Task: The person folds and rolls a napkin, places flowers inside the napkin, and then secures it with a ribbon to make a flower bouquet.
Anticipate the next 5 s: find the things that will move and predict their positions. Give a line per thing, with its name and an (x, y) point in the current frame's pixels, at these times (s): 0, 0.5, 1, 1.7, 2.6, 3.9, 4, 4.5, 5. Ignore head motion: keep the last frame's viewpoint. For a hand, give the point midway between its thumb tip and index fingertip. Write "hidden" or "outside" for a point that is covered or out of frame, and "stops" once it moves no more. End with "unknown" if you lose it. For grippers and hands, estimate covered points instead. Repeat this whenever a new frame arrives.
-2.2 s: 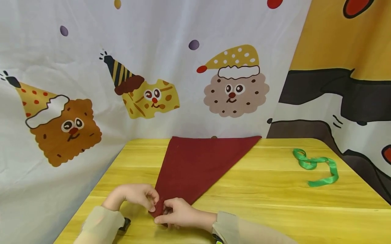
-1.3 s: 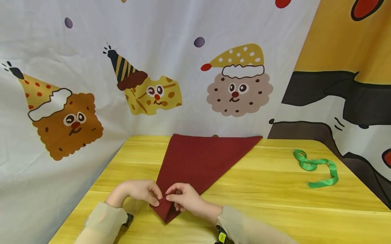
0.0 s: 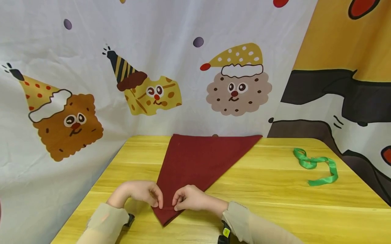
left hand: (159, 208) (160, 208) (160, 210) (158, 211) (161, 204) (178, 188) (179, 188) (183, 188) (180, 184)
right hand: (175, 210) (177, 212) (179, 211) (180, 211) (180, 210) (182, 205) (182, 203) (185, 194) (191, 196)

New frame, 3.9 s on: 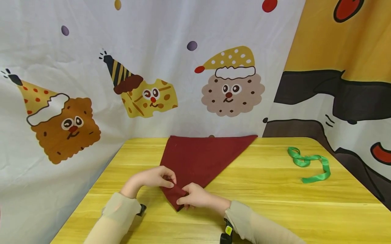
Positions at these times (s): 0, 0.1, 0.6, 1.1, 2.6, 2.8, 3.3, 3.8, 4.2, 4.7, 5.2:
left hand: (174, 187) (175, 187) (179, 188) (177, 184) (166, 186) (166, 186) (166, 186) (166, 188) stops
right hand: (178, 204) (178, 202) (181, 193) (187, 196) (186, 199) stops

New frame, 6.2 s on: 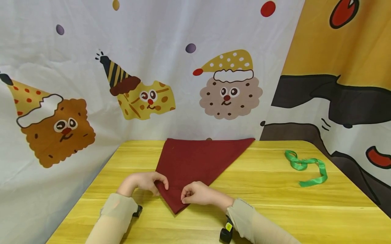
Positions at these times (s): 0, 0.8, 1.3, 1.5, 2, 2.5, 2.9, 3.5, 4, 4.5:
dark red cloth napkin: (192, 166) (195, 163) (197, 161) stops
left hand: (163, 194) (168, 185) (177, 177) (181, 174) (186, 174) (187, 175) (188, 175) (189, 190) (188, 191) unknown
right hand: (184, 203) (179, 206) (187, 199) (189, 193) (191, 189) (198, 184) (199, 186) (195, 192) (193, 200) (196, 197)

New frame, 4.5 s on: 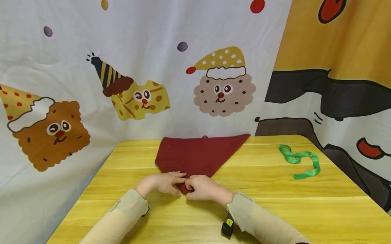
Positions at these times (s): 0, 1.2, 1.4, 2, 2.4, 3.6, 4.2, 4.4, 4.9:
dark red cloth napkin: (194, 158) (200, 155) (200, 155) (201, 155) stops
right hand: (192, 194) (199, 181) (202, 178) (205, 174) (208, 174) (212, 172) (207, 177) (206, 180) (204, 184)

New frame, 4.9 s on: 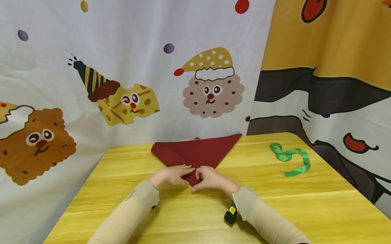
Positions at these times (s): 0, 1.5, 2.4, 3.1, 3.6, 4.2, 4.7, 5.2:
left hand: (192, 178) (190, 181) (193, 170) (197, 166) (200, 176) (206, 175) unknown
right hand: (196, 187) (195, 187) (202, 175) (207, 171) (209, 171) (211, 170) (212, 169) (213, 168)

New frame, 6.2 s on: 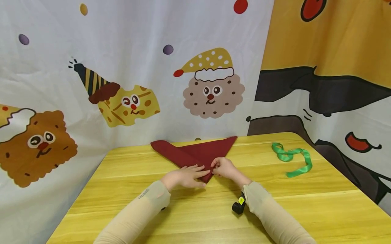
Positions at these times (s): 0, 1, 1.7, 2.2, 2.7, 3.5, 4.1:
right hand: (213, 171) (216, 170) (215, 169) (208, 169) (206, 181) (208, 179) (207, 178)

